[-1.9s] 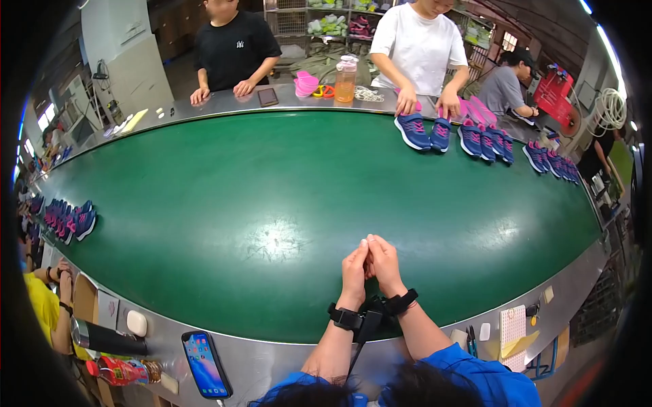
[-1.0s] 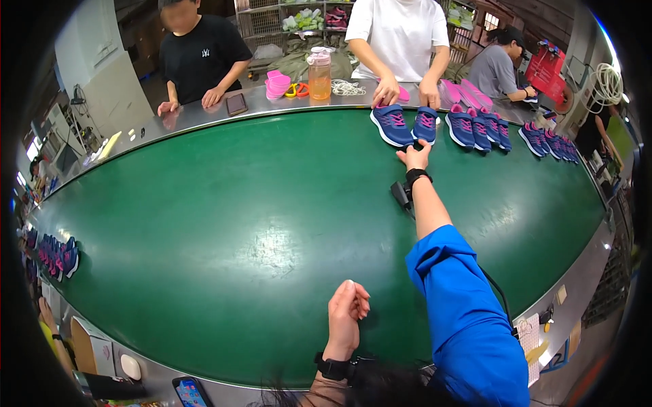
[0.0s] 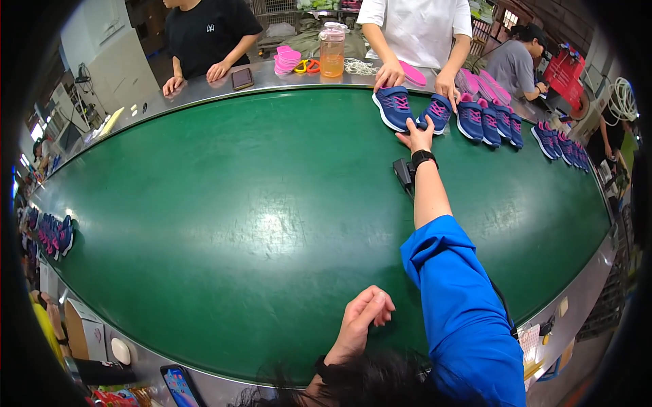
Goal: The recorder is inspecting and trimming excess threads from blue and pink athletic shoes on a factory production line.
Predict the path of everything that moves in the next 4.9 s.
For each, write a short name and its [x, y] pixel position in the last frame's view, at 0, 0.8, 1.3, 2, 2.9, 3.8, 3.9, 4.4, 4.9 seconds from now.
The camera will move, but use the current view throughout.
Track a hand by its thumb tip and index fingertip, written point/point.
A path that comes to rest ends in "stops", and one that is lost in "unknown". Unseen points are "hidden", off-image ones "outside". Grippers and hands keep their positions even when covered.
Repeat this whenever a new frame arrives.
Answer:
blue and pink sneaker: [393, 108] [383, 107] [365, 249] [364, 271] [367, 255] [397, 228] [398, 230] [389, 233] [376, 246]
blue and pink sneaker: [436, 113] [427, 111] [326, 196] [304, 253] [313, 237] [325, 228] [327, 229] [333, 227] [327, 251]
left hand: [379, 294]/[390, 306] [389, 292]/[402, 306] [283, 283]/[290, 279] [279, 279]/[267, 255] [294, 277]/[288, 252] [323, 290]/[289, 255] [326, 287]/[291, 255] [316, 285]/[293, 251] [280, 279]/[287, 263]
right hand: [405, 118]/[424, 114] [394, 118]/[413, 114] [400, 205]/[386, 174] [319, 230]/[303, 217] [377, 276]/[373, 257] [400, 273]/[427, 227] [402, 275]/[430, 228] [425, 257]/[415, 231] [408, 256]/[404, 243]

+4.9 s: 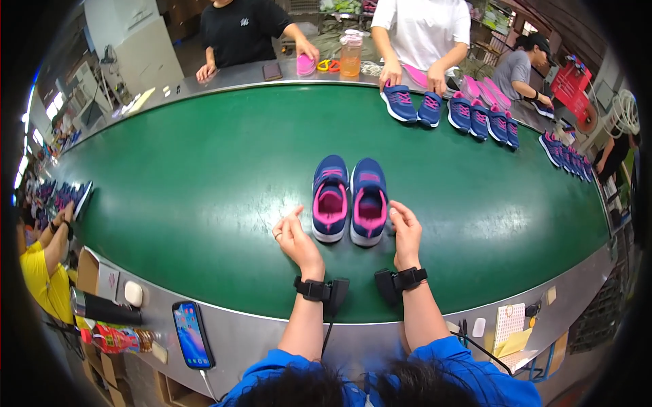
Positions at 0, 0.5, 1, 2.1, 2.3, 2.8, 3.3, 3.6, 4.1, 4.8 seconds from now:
blue and pink sneaker: [368, 201] [356, 196] [307, 180] [180, 198] stops
blue and pink sneaker: [329, 198] [327, 197] [285, 162] [149, 201] stops
blue and pink sneaker: [399, 104] [399, 104] [399, 104] [399, 104] [363, 95] [327, 162] [364, 227] [391, 251] [433, 388] [414, 390]
blue and pink sneaker: [430, 109] [430, 109] [430, 109] [430, 109] [398, 98] [328, 125] [330, 200] [336, 228] [332, 366] [338, 383]
left hand: [291, 215]/[297, 207] [285, 227]/[289, 216] [287, 228]/[290, 221] [317, 223]/[325, 218] [322, 224]/[331, 221] [298, 223]/[298, 215] [330, 216]/[312, 203] [327, 240]/[332, 222] [310, 392]/[297, 346] [323, 405]/[297, 377]
right hand: [392, 210]/[391, 202] [335, 238]/[343, 210] [269, 168]/[297, 169] [399, 125]/[411, 119] [395, 106]/[412, 106] [392, 156]/[388, 140] [374, 241]/[389, 231] [398, 249]/[390, 247] [433, 358]/[434, 323] [414, 391]/[433, 353]

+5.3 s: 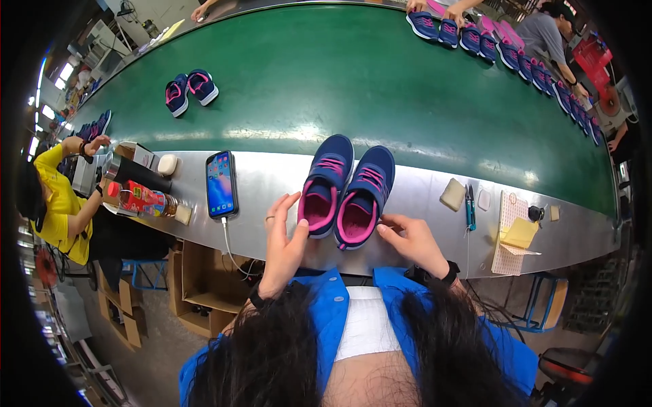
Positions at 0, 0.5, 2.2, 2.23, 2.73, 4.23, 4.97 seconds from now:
blue and pink sneaker: [365, 197] [361, 194] [180, 97] stops
blue and pink sneaker: [325, 185] [326, 169] [187, 98] stops
blue and pink sneaker: [423, 25] [423, 25] [423, 25] [423, 25] [384, 34] [391, 113] [401, 155]
blue and pink sneaker: [448, 33] [448, 33] [448, 33] [448, 33] [410, 29] [368, 93] [335, 166]
left hand: [306, 221]/[299, 194] [344, 238]/[334, 216] [389, 114]/[387, 119] [389, 115]/[387, 120] [383, 109]/[380, 111] [372, 93]/[362, 81] [343, 182]/[349, 158]
right hand: [382, 227]/[383, 219] [391, 221]/[386, 222] [420, 40]/[433, 38] [420, 35]/[433, 34] [410, 49]/[420, 45] [412, 122]/[426, 113] [420, 178]/[399, 164]

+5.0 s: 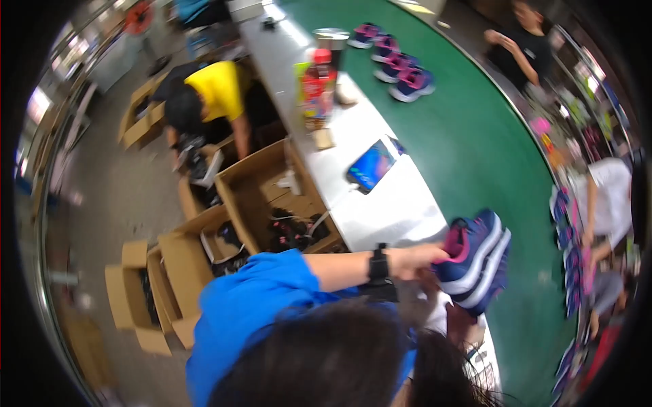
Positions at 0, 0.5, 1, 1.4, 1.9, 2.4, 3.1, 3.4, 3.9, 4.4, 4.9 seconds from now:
blue and pink sneaker: [491, 280] [463, 267] [454, 270] [438, 258] [435, 246] stops
blue and pink sneaker: [469, 250] [432, 226] [422, 234] [425, 230] [425, 221] [407, 215] [394, 202] stops
beige rubber cleaning block: hidden [473, 321] [473, 321] [473, 321] [473, 321] hidden hidden hidden hidden hidden [456, 273]
left hand: [454, 260]/[464, 249] [387, 236]/[417, 210] [392, 241]/[407, 211] [399, 231]/[405, 216] [388, 244]/[399, 223] [386, 246]/[408, 223] [402, 241]/[410, 217] [401, 241]/[409, 216] [401, 243]/[409, 221] stops
right hand: [475, 300]/[470, 278] [439, 295]/[465, 280] [433, 291]/[454, 280] [425, 287]/[429, 273] [444, 307]/[449, 301] [469, 318]/[481, 314] [468, 237]/[471, 226] [475, 247]/[478, 237] [479, 271]/[484, 262] [451, 282]/[455, 267] [463, 266]/[461, 264]

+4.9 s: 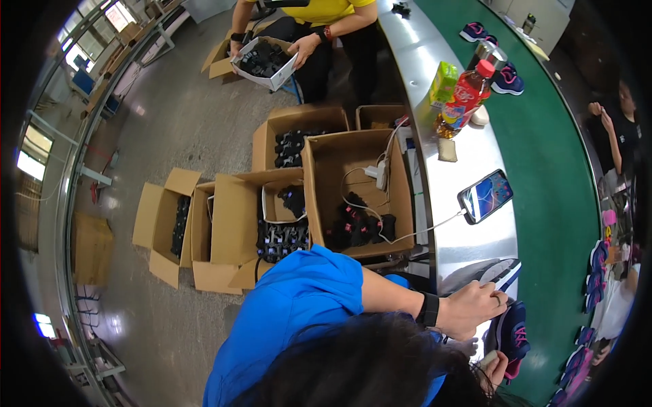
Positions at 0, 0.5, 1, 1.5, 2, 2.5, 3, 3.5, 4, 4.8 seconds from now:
beige rubber cleaning block: [489, 360] [485, 321] [482, 322] [480, 323] [484, 326] [492, 324] hidden hidden hidden hidden
left hand: [473, 320]/[492, 304] [471, 323]/[490, 308] [474, 319]/[492, 305] [472, 320]/[491, 305] [474, 317]/[495, 302] [484, 324]/[495, 309] [490, 320]/[500, 306] [490, 322]/[500, 310] [489, 321]/[498, 308] [499, 327]/[505, 311]
right hand: [498, 357]/[496, 353] [497, 319]/[492, 313] [496, 316]/[489, 311] [493, 318]/[487, 313] [499, 320]/[490, 316] [502, 321]/[495, 314] [518, 349]/[516, 339] [528, 332]/[526, 323] [520, 331]/[518, 323] [506, 315]/[520, 308]

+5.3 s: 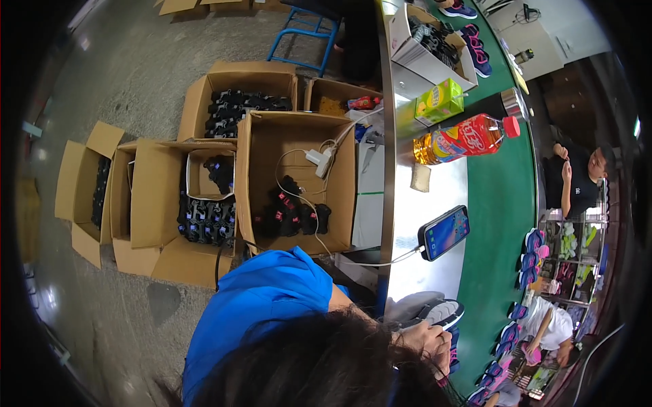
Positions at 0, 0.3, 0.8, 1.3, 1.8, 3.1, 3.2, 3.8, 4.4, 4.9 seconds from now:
blue and pink sneaker: [451, 351] [451, 351] [451, 351] [451, 351] [437, 348] [443, 320] [443, 318] [460, 275] [499, 186] [499, 186]
blue and pink sneaker: [440, 314] [441, 316] [439, 315] [434, 315] [405, 289] [427, 258] [426, 258] [464, 230] [501, 156] [501, 156]
beige rubber cleaning block: hidden hidden hidden hidden [418, 337] [418, 337] [418, 337] [405, 353] [402, 385] [402, 392]
left hand: [435, 350]/[442, 341] [433, 352]/[445, 342] [432, 350]/[445, 340] [411, 351]/[436, 338] [409, 316]/[425, 297] [421, 311]/[451, 312] [419, 312]/[449, 314] [453, 300]/[471, 281] [473, 338]/[474, 334] [469, 328]/[467, 329]
right hand: [437, 338]/[446, 335] [431, 342]/[441, 340] [433, 342]/[438, 341] [453, 349]/[455, 350] [438, 385]/[431, 384] [431, 348]/[431, 334] [427, 348]/[429, 332] [399, 362]/[411, 360] [391, 387]/[413, 381] [488, 339]/[493, 330]

